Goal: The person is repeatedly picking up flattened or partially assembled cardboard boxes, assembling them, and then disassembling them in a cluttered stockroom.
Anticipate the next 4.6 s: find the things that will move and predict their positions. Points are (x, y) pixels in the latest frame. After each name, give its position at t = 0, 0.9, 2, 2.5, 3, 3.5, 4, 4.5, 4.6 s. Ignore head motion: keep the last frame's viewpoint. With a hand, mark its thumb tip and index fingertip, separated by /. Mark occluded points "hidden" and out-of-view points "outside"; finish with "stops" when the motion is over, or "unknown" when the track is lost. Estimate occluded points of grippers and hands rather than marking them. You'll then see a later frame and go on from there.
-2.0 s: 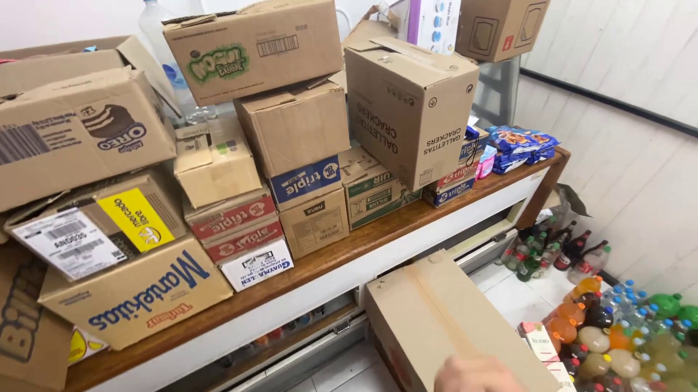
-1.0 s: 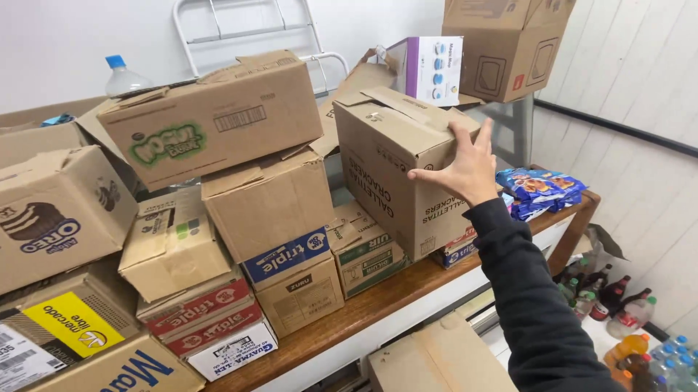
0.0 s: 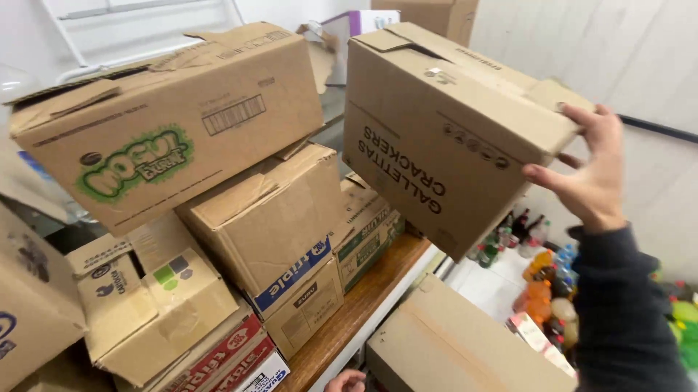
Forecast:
Galletitas Crackers cardboard box: (449, 136) (560, 391) (502, 333) (509, 330) (515, 336) (517, 335) (561, 305) (512, 338) (507, 343)
right hand: (530, 170)/(566, 112) outside outside (550, 351)/(591, 370) (569, 359)/(597, 368) (642, 376)/(596, 372) outside outside outside

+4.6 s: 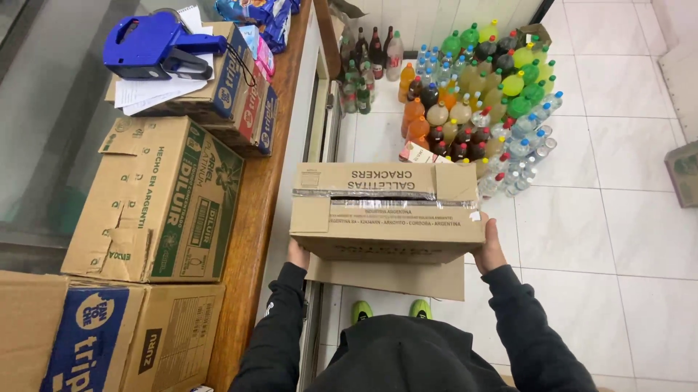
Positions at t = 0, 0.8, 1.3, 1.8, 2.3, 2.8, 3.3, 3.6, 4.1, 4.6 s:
Galletitas Crackers cardboard box: (387, 211) (395, 211) (391, 214) (394, 213) (402, 203) (454, 180) (444, 183) (426, 177) (345, 247) outside
left hand: (295, 222)/(304, 216) (342, 215)/(306, 164) (323, 209)/(281, 157) (301, 199)/(271, 172) (281, 189)/(275, 171) (322, 198)/(306, 171) (323, 207)/(315, 196) (321, 234)/(309, 233) outside outside
right hand: (497, 215)/(467, 205) (437, 185)/(479, 180) (470, 184)/(476, 178) (502, 189)/(482, 194) (468, 241)/(485, 224) (562, 203)/(572, 187) (535, 237)/(538, 211) (499, 246)/(499, 233) (430, 234)/(424, 225) (344, 383)/(333, 377)

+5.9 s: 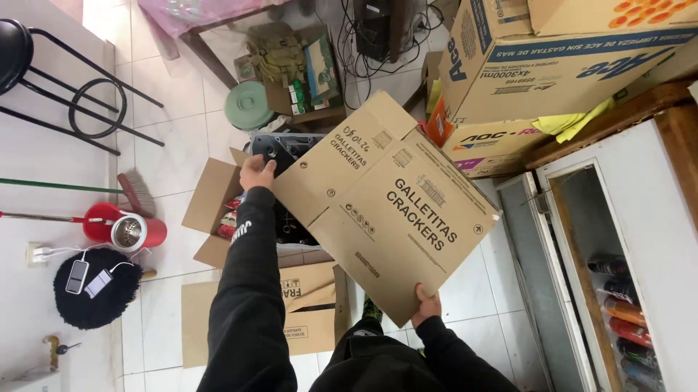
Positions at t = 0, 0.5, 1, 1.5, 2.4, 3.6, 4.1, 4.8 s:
Galletitas Crackers cardboard box: (390, 207) (391, 190) (386, 185) (386, 186) (382, 190) (359, 185) (389, 133) (389, 133)
left hand: (275, 162)/(266, 157) (345, 250)/(331, 247) (336, 238)/(319, 238) (336, 237)/(322, 243) (330, 243)/(317, 238) (432, 251)/(421, 234) outside outside
right hand: (419, 282)/(422, 281) (377, 275)/(374, 269) (445, 256)/(461, 256) (447, 246)/(450, 244) (442, 252)/(440, 251) outside/(532, 389) unknown

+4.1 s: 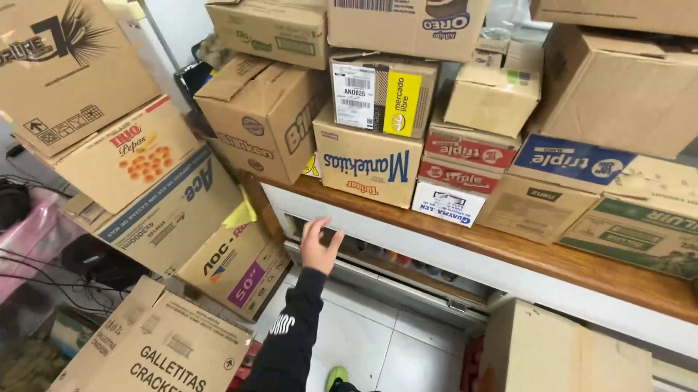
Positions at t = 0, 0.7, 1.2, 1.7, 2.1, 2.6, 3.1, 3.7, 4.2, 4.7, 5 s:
Cada Dia cardboard box with green logo: (270, 30) (270, 30) outside outside outside (320, 101) (596, 283) outside outside outside outside
left hand: (342, 231)/(329, 218) (266, 137)/(245, 120) (272, 121)/(250, 98) (268, 123)/(249, 103) (229, 118)/(196, 94) (252, 140)/(249, 102) (477, 242)/(471, 204) outside/(671, 211) (589, 256)/(598, 243) (580, 254)/(586, 245) (565, 260)/(572, 248)

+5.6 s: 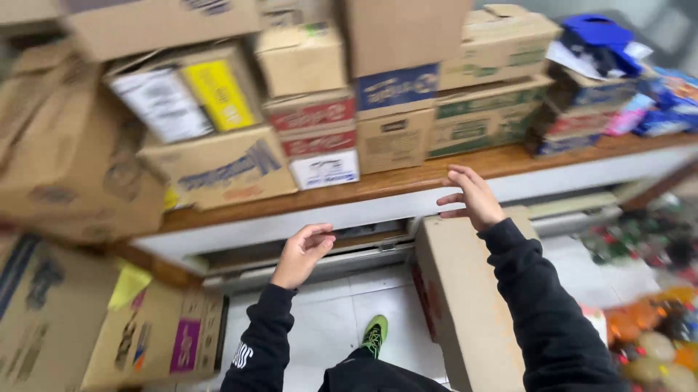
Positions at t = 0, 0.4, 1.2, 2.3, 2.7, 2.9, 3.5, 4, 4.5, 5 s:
Billiken brown cardboard box: (71, 147) (71, 147) (71, 150) (280, 286) (435, 289) (481, 290) (529, 273) (549, 289) (562, 273) (557, 271)
left hand: (331, 242)/(331, 226) (174, 263)/(168, 249) outside (273, 388)/(233, 342) (422, 379)/(380, 310) (467, 369)/(430, 299) (512, 324)/(488, 272) (515, 257)/(520, 248) (552, 238)/(564, 189) (544, 219)/(556, 182)
right hand: (450, 171)/(450, 167) (272, 209)/(271, 207) (83, 205)/(71, 134) (371, 321)/(348, 269) (529, 363)/(512, 308) (570, 371)/(559, 322) (630, 320)/(600, 302) (664, 351)/(649, 340) (604, 286)/(661, 329) (616, 300)/(653, 333)

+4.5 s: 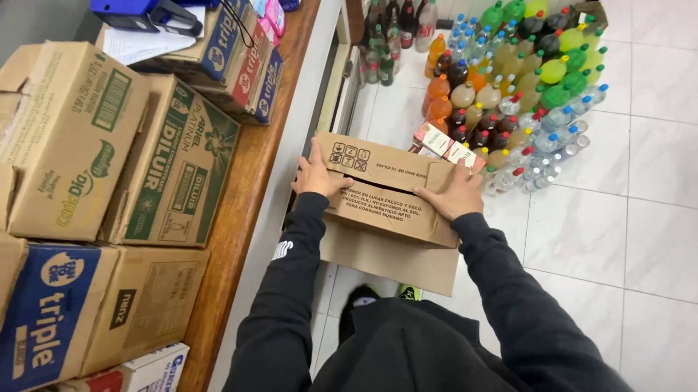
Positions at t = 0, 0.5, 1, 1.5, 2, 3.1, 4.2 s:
Billiken brown cardboard box: (387, 191) (383, 191) (391, 190) (388, 187) (383, 164) (376, 187) (389, 191)
left hand: (353, 183)/(311, 139) (332, 186)/(301, 142) (286, 152)/(304, 161) (278, 138)/(305, 140) (263, 179)/(283, 163) (323, 192)/(289, 133) (287, 146)/(316, 142)
right hand: (415, 186)/(463, 159) (428, 175)/(461, 159) (500, 178)/(475, 181) (524, 180)/(482, 176) (492, 199)/(475, 178) (408, 167)/(460, 158) (425, 256)/(457, 222)

